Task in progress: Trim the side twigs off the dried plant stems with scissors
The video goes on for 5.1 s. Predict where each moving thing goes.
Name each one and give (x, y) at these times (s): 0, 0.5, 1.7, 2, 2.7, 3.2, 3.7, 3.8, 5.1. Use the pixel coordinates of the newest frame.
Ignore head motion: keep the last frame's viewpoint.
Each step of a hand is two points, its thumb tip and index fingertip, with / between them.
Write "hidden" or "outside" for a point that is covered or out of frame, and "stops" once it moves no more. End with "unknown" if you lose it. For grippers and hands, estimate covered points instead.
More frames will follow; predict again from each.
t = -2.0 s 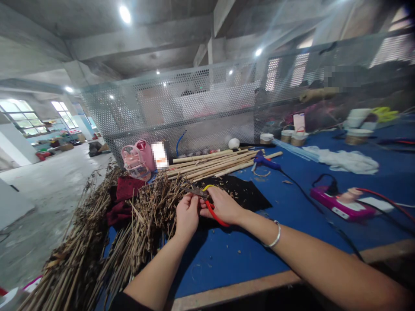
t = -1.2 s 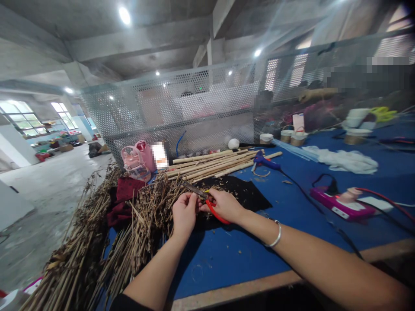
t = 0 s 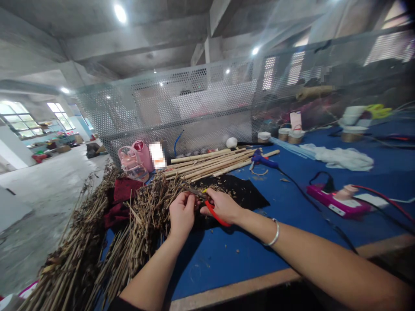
left hand: (195, 194)/(197, 197) (192, 192)/(195, 195) (192, 193)/(195, 197) (191, 194)/(194, 200) (189, 192)/(195, 200) (192, 193)/(196, 199) (190, 193)/(195, 200) (190, 193)/(195, 200) (234, 199)/(232, 190)

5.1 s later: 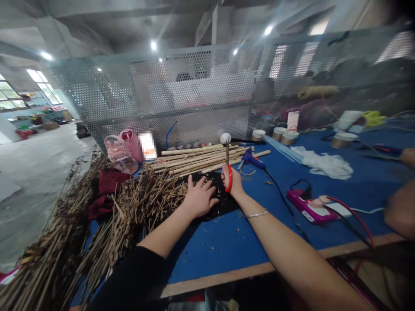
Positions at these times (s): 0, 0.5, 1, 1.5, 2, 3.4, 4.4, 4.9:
pile of twig clippings: (206, 187) (197, 186) (198, 190) (192, 189) (187, 195) (196, 195) stops
left hand: (217, 199)/(216, 190) (202, 182)/(202, 184) (201, 185)/(202, 187) (208, 194)/(210, 189) (186, 211)/(173, 196) (189, 173)/(191, 168) (189, 169)/(194, 168) (188, 187)/(189, 183)

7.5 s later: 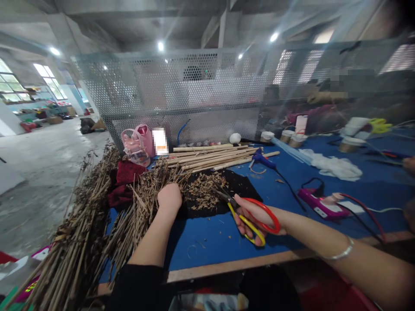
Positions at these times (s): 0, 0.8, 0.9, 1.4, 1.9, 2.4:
red and yellow handled scissors: (243, 212) (240, 201) (241, 201) (233, 168) (226, 174) (229, 175)
left hand: (177, 192)/(176, 192) (205, 190)/(204, 173) (205, 187)/(205, 178) (186, 185)/(183, 184) (188, 181)/(189, 180) (204, 189)/(206, 189)
right hand: (234, 194)/(239, 224) (230, 200)/(240, 213) (232, 202)/(242, 213) (228, 162)/(227, 176) (218, 174)/(221, 178) (216, 177)/(219, 175)

